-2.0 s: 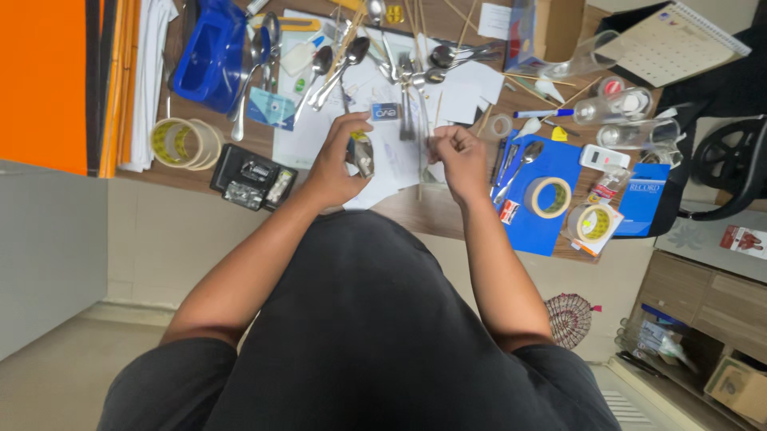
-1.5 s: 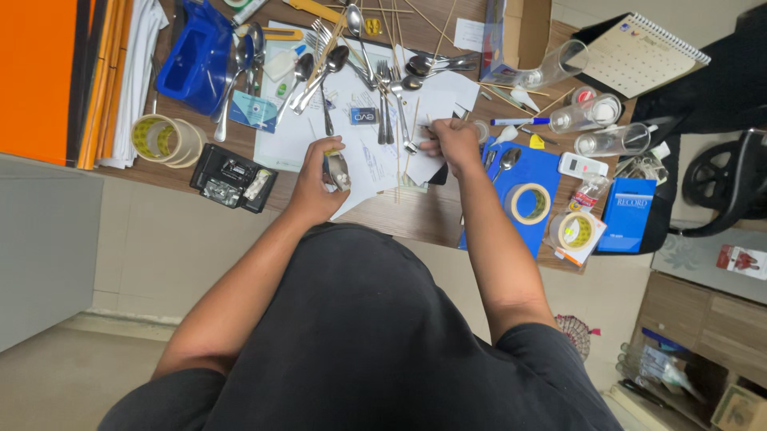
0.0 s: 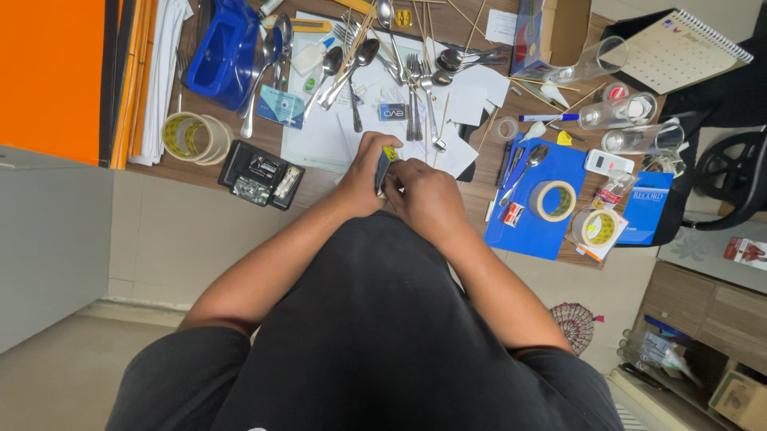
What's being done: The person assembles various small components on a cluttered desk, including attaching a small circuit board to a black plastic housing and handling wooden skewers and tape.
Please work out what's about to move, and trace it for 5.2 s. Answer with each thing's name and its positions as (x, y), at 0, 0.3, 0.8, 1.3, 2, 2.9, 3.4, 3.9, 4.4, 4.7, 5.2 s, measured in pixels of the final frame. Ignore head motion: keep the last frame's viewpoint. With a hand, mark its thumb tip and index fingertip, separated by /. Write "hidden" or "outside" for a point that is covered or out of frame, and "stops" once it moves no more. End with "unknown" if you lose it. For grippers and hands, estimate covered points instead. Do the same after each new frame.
small black and yellow box: (385, 170) (383, 176) (351, 177) (323, 166) (311, 145) (374, 152) (377, 156) (382, 169) (356, 157) (337, 148) (325, 147)
left hand: (392, 187)/(397, 147) (391, 194)/(394, 152) (363, 183)/(358, 154) (334, 172)/(327, 142) (326, 151)/(313, 118) (389, 158)/(374, 117) (387, 169)/(378, 128) (397, 182)/(381, 141) (373, 159)/(353, 128) (353, 154)/(334, 119) (339, 148)/(324, 114)
right hand: (388, 184)/(393, 177) (395, 202)/(391, 185) (424, 142)/(426, 133) (372, 106)/(364, 98) (348, 140)/(340, 131) (375, 167)/(378, 158) (381, 168)/(387, 166) (387, 179)/(395, 177) (419, 119)/(418, 121) (400, 99)/(400, 91) (395, 83)/(400, 76)

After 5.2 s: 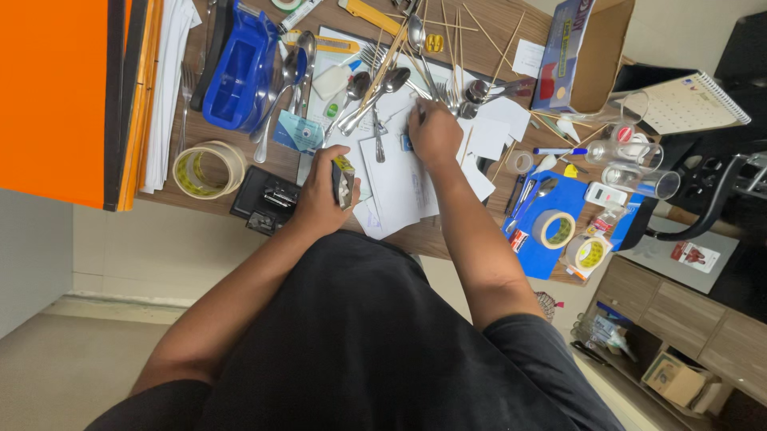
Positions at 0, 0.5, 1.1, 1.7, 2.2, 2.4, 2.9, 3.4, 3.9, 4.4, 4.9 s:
small black and yellow box: (343, 182) (328, 184) (383, 187) (409, 198) (396, 200) (381, 196) (349, 168) (340, 154) (384, 168) (409, 188) (405, 190)
left hand: (357, 183)/(344, 148) (346, 180)/(326, 149) (399, 195)/(382, 159) (419, 211)/(414, 178) (406, 210)/(400, 178) (401, 197)/(386, 166) (364, 170)/(352, 132) (356, 157)/(343, 117) (394, 182)/(389, 135) (408, 201)/(415, 159) (409, 206)/(419, 170)
right hand: (413, 108)/(418, 99) (414, 104)/(425, 109) (410, 220)/(416, 211) (426, 221)/(432, 214) (430, 230)/(424, 220) (455, 181)/(446, 178) (412, 117)/(418, 116) (402, 127)/(408, 123) (401, 191)/(403, 180) (418, 204)/(421, 197) (412, 222)/(422, 207)

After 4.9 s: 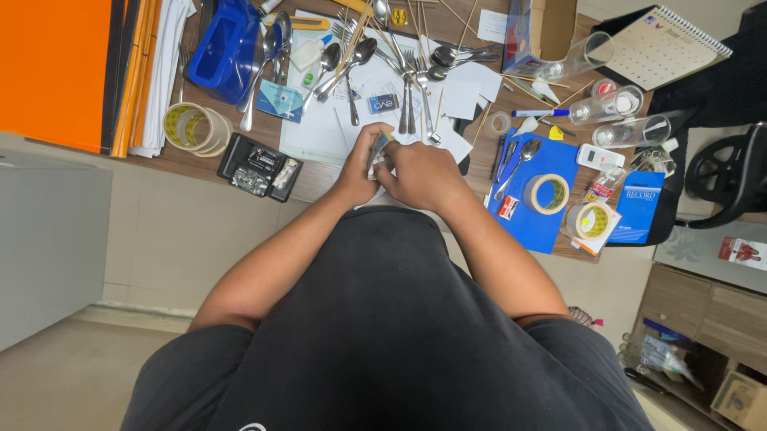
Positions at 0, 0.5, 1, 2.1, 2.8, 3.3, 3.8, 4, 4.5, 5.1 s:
small black and yellow box: (380, 153) (376, 153) (354, 149) (322, 130) (316, 124) (357, 129) (365, 133) stops
left hand: (387, 172)/(390, 131) (386, 171)/(386, 129) (368, 149)/(360, 124) (337, 132)/(331, 104) (337, 120)/(321, 87) (372, 141)/(358, 95) (373, 146)/(364, 106) (370, 148)/(365, 109) (368, 152)/(367, 111) (376, 149)/(368, 110)
right hand: (379, 171)/(391, 161) (379, 165)/(389, 163) (406, 131)/(397, 123) (373, 122)/(378, 96) (369, 101)/(372, 96) (366, 143)/(368, 129) (366, 133)/(372, 129) (369, 139)/(378, 139) (364, 141)/(372, 141) (368, 139)/(374, 133)

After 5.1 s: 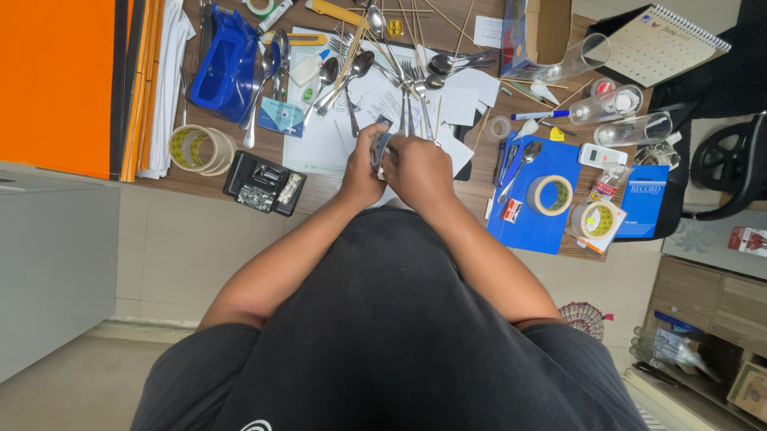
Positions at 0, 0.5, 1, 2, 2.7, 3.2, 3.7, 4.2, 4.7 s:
small black and yellow box: (380, 152) (380, 149) (380, 151) (384, 158) (393, 180) (406, 217) (355, 251) (313, 279) (313, 247)
left hand: (391, 163)/(382, 127) (388, 157)/(381, 124) (390, 160)/(383, 125) (393, 173)/(386, 133) (406, 175)/(389, 153) (407, 219)/(395, 199) (356, 258)/(342, 235) (318, 281)/(306, 267) (315, 259)/(300, 257)
right hand: (386, 156)/(391, 150) (389, 155)/(393, 154) (387, 160)/(393, 155) (390, 175)/(389, 169) (435, 184)/(431, 153) (416, 221)/(401, 199) (362, 250)/(349, 235) (313, 251)/(317, 204) (319, 247)/(316, 214)

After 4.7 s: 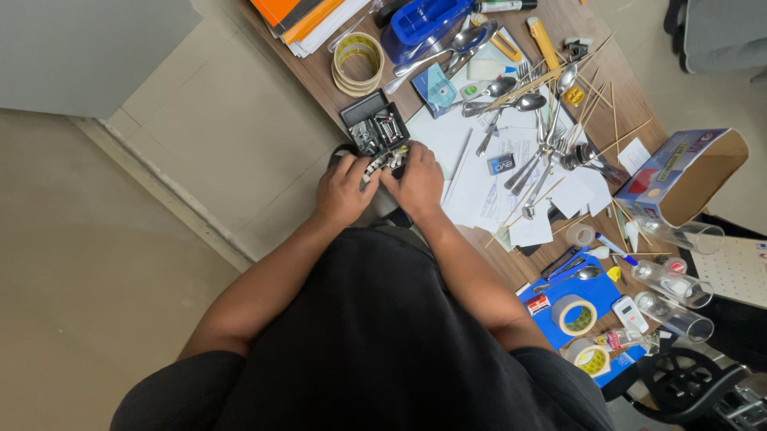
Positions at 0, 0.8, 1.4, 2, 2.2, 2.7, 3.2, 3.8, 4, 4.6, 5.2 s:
small black and yellow box: (383, 163) (391, 166) (401, 150) (394, 154) (399, 157) (413, 168) (427, 161) (394, 145) (396, 113) stops
left hand: (379, 173)/(369, 160) (386, 179)/(381, 163) (395, 161)/(391, 145) (398, 155)/(391, 141) (398, 161)/(396, 146) (401, 169)/(397, 161) (419, 172)/(413, 148) (379, 83)/(378, 74) (385, 66)/(379, 65) (416, 79)/(422, 63) (454, 160)/(466, 145)
right hand: (385, 168)/(408, 141) (387, 177)/(402, 152) (393, 164)/(410, 142) (400, 174)/(403, 156) (400, 175)/(402, 157) (406, 177)/(414, 161) (416, 172)/(427, 160) (400, 152)/(393, 154) (409, 129)/(403, 129) (416, 152)/(408, 149) (449, 194)/(443, 189)

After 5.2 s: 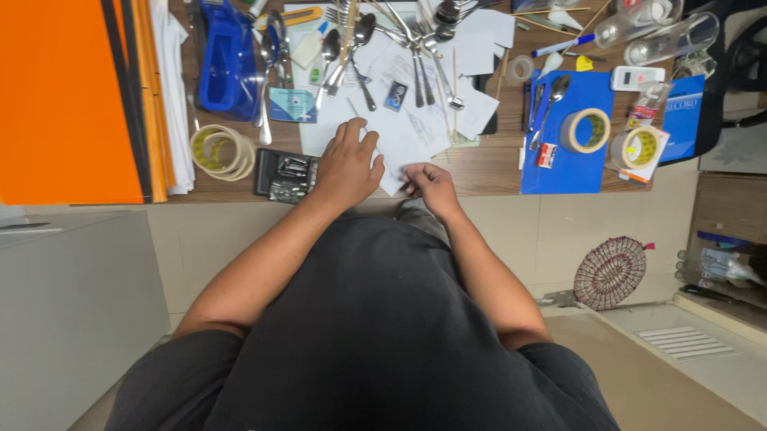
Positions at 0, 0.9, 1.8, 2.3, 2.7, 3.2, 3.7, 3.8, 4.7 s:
wooden skewer: (445, 120) (445, 120) (451, 121) (454, 123) (461, 101) (498, 73) (464, 73) (457, 81) (424, 106)
wooden skewer: (590, 24) (590, 24) (590, 24) (590, 24) (590, 24) (590, 24) (620, 5) (618, 18) (453, 113)
left hand: (379, 160)/(373, 141) (458, 165)/(453, 142) (434, 174)/(434, 155) (441, 172)/(439, 166) (462, 128)/(461, 136) (497, 102)/(492, 106) (448, 108)/(450, 112) (445, 110)/(445, 114) (405, 127)/(407, 131)
right hand: (413, 170)/(406, 171) (509, 155)/(499, 155) (457, 156)/(463, 159) (456, 163)/(455, 165) (470, 161)/(464, 160) (580, 58)/(579, 67) (568, 54)/(563, 67) (571, 69)/(566, 81) (456, 152)/(457, 149)

